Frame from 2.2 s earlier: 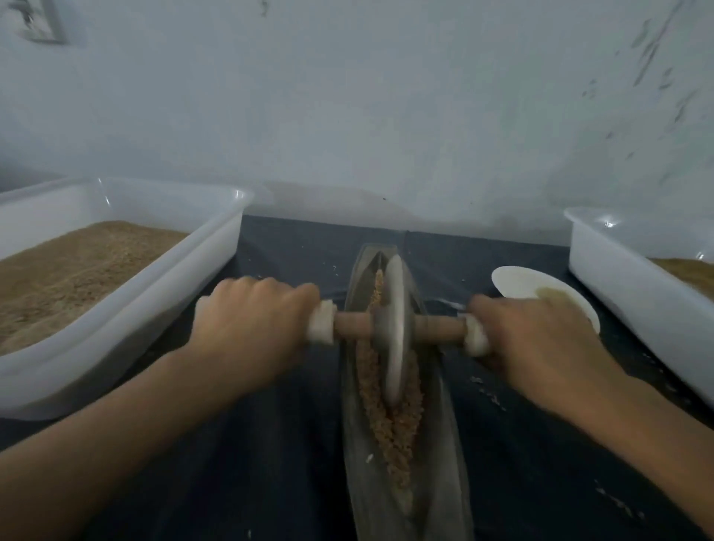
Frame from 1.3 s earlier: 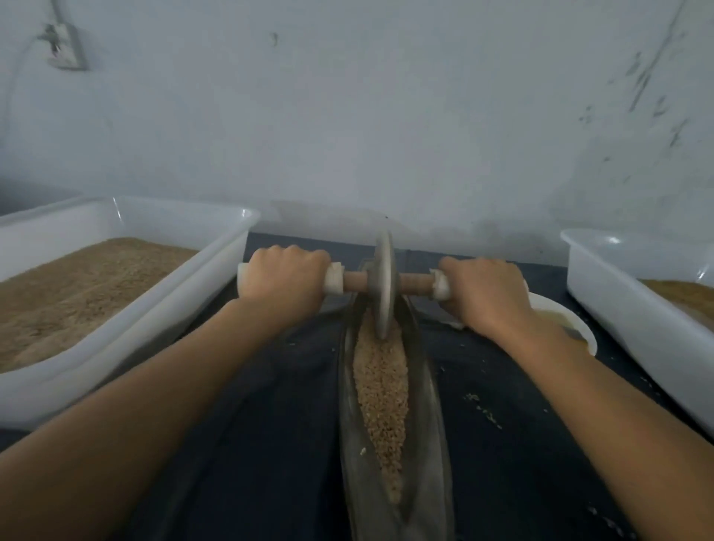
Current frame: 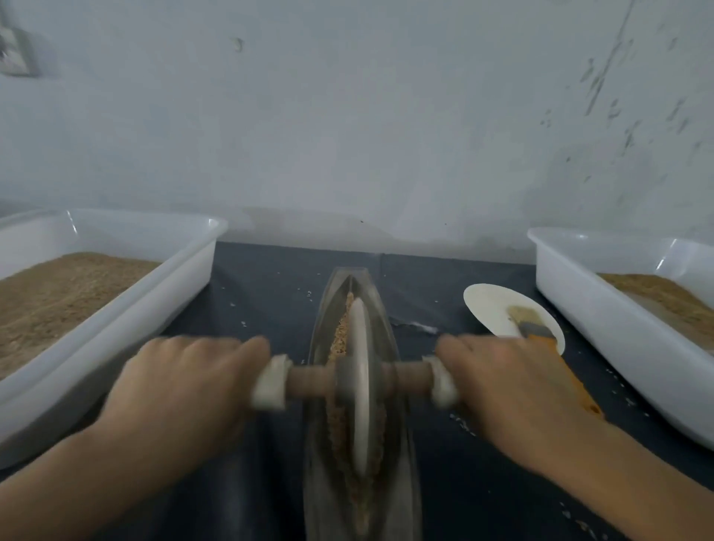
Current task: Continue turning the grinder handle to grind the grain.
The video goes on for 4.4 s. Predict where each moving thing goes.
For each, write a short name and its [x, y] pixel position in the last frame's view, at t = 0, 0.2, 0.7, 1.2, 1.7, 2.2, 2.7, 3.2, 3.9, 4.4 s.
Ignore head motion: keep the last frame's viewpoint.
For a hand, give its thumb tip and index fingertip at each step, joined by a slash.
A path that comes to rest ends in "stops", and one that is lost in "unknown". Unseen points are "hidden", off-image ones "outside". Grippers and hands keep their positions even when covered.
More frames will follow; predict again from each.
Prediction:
metal grinding wheel with wooden axle handle: [360, 380] [355, 291] [366, 375] [364, 373] [361, 289] [362, 373] [367, 393] [356, 294] [357, 294] [374, 391]
left hand: [238, 407]/[235, 383] [286, 288]/[276, 285] [251, 387]/[245, 365] [264, 389]/[249, 371] [289, 284]/[288, 276] [282, 369]/[269, 362] [274, 399]/[260, 384] [296, 294]/[291, 287] [297, 292]/[291, 286] [261, 419]/[265, 384]
right hand: [470, 413]/[465, 380] [415, 298]/[421, 284] [445, 393]/[451, 365] [458, 411]/[459, 380] [413, 302]/[418, 287] [433, 387]/[430, 364] [447, 435]/[437, 390] [399, 303]/[404, 285] [401, 308]/[406, 291] [449, 433]/[447, 393]

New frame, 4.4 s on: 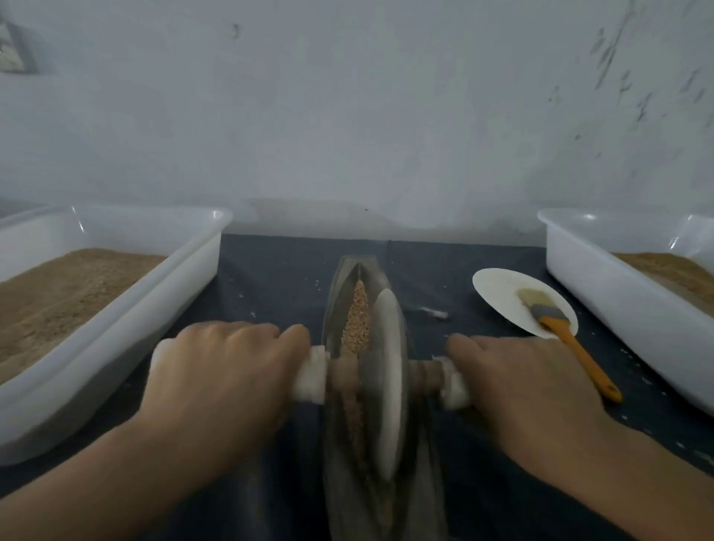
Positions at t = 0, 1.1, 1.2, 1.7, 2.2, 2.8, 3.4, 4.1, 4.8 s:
metal grinding wheel with wooden axle handle: [387, 377] [356, 303] [363, 347] [367, 279] [384, 357] [384, 401] [379, 359] [374, 351] [377, 333]
left hand: [274, 407]/[278, 373] [303, 323]/[294, 313] [294, 365]/[288, 347] [316, 282]/[310, 274] [301, 364]/[301, 338] [305, 418]/[308, 384] [299, 372]/[296, 346] [296, 360]/[296, 341] [309, 336]/[308, 314]
right hand: [463, 418]/[461, 377] [430, 323]/[429, 306] [450, 370]/[443, 344] [414, 293]/[422, 276] [444, 383]/[456, 355] [480, 400]/[474, 388] [445, 389]/[450, 363] [452, 385]/[455, 368] [438, 361]/[444, 341]

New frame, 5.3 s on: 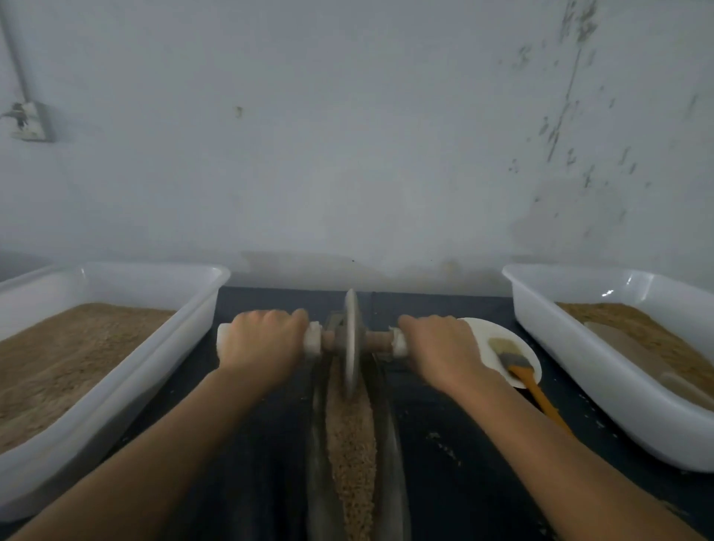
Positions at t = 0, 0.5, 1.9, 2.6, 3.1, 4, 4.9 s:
metal grinding wheel with wooden axle handle: [351, 341] [352, 437] [350, 446] [350, 425] [359, 356] [350, 437] [347, 416]
left hand: [302, 342]/[297, 333] [259, 479]/[262, 443] [252, 484]/[252, 446] [268, 451]/[265, 425] [300, 351]/[298, 336] [278, 458]/[269, 429] [288, 429]/[280, 412]
right hand: [407, 354]/[408, 339] [460, 482]/[450, 437] [482, 501]/[470, 447] [441, 448]/[441, 421] [407, 374]/[414, 357] [448, 447]/[439, 421] [433, 422]/[427, 398]

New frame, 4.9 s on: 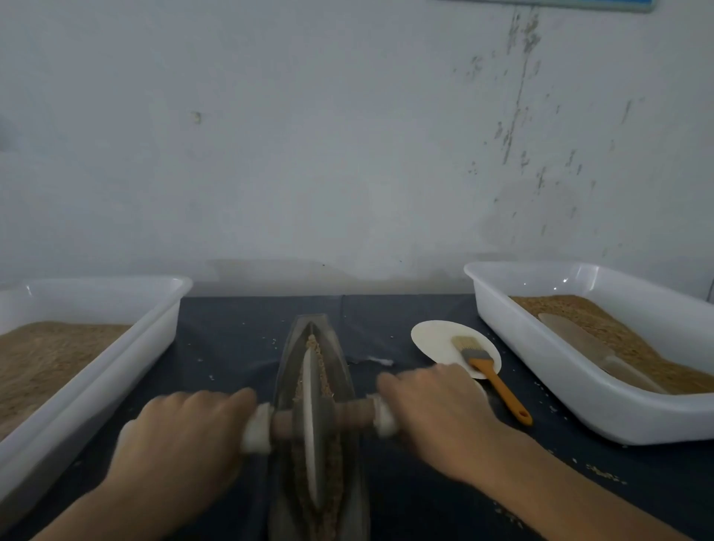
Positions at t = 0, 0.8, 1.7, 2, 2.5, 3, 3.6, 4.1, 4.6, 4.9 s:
metal grinding wheel with wooden axle handle: [311, 421] [315, 384] [316, 343] [318, 444] [304, 346] [313, 384] [311, 441] [321, 403] [308, 341] [322, 437]
left hand: [252, 439]/[242, 422] [264, 394]/[255, 379] [267, 350]/[260, 341] [232, 497]/[226, 458] [262, 362]/[248, 358] [245, 425]/[233, 401] [240, 486]/[220, 449] [260, 423]/[252, 407] [266, 349]/[256, 343] [240, 480]/[236, 435]
right hand: [397, 419]/[390, 396] [385, 393]/[382, 372] [376, 355]/[377, 338] [432, 477]/[426, 439] [378, 349]/[373, 333] [384, 379]/[381, 362] [403, 436]/[396, 416] [394, 420]/[392, 398] [371, 342]/[366, 327] [404, 439]/[398, 417]

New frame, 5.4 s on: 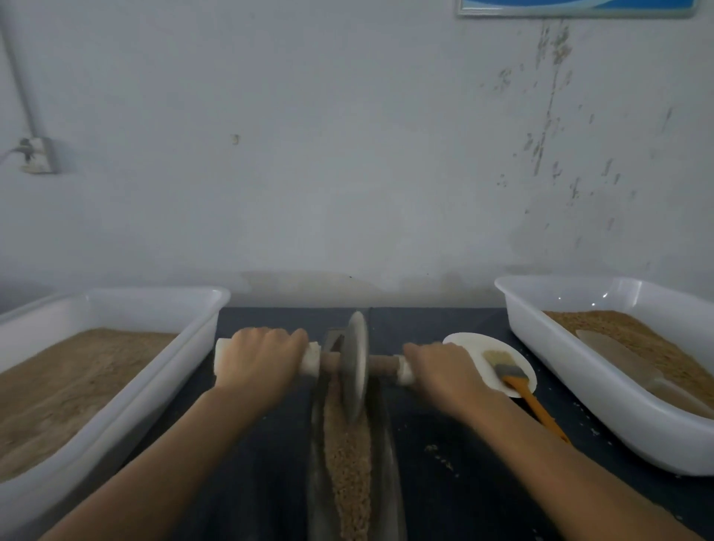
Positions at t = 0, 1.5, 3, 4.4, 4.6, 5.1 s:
metal grinding wheel with wooden axle handle: [356, 365] [355, 375] [352, 417] [356, 397] [355, 461] [351, 385]
left hand: [298, 360]/[294, 345] [290, 383]/[285, 371] [279, 425]/[277, 413] [290, 402]/[287, 383] [251, 506]/[251, 472] [288, 401]/[285, 382]
right hand: [407, 375]/[410, 358] [412, 402]/[419, 383] [426, 428]/[426, 410] [421, 417]/[422, 397] [482, 500]/[461, 452] [423, 406]/[425, 390]

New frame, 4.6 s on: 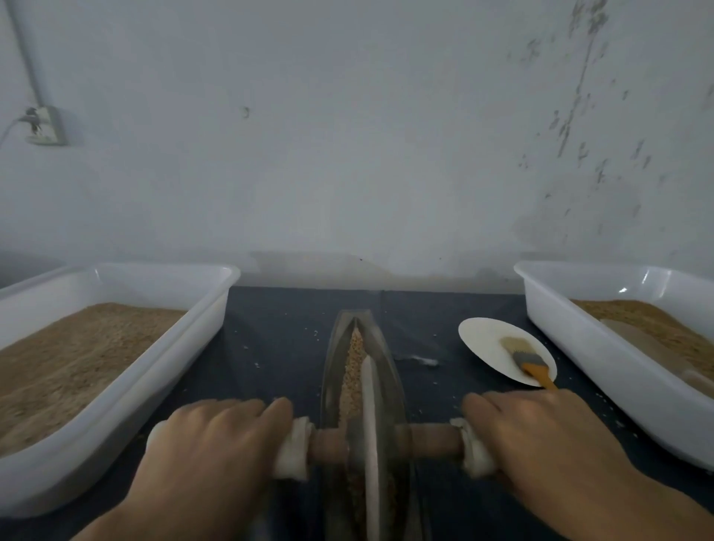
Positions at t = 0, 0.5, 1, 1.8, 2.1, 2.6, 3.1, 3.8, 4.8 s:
metal grinding wheel with wooden axle handle: [371, 444] [366, 367] [363, 344] [357, 332] [380, 429] [361, 344] [362, 375] [370, 378] [366, 355]
left hand: [264, 485]/[265, 451] [301, 381]/[299, 362] [306, 346]/[300, 336] [304, 335]/[297, 329] [294, 422]/[290, 405] [308, 344]/[303, 331] [305, 372]/[300, 360] [297, 381]/[296, 368] [314, 354]/[308, 339]
right hand: [503, 488]/[483, 439] [440, 391]/[443, 374] [430, 352]/[432, 338] [425, 337]/[425, 322] [471, 456]/[478, 436] [423, 354]/[426, 338] [430, 381]/[431, 360] [439, 389]/[443, 373] [419, 368]/[424, 352]

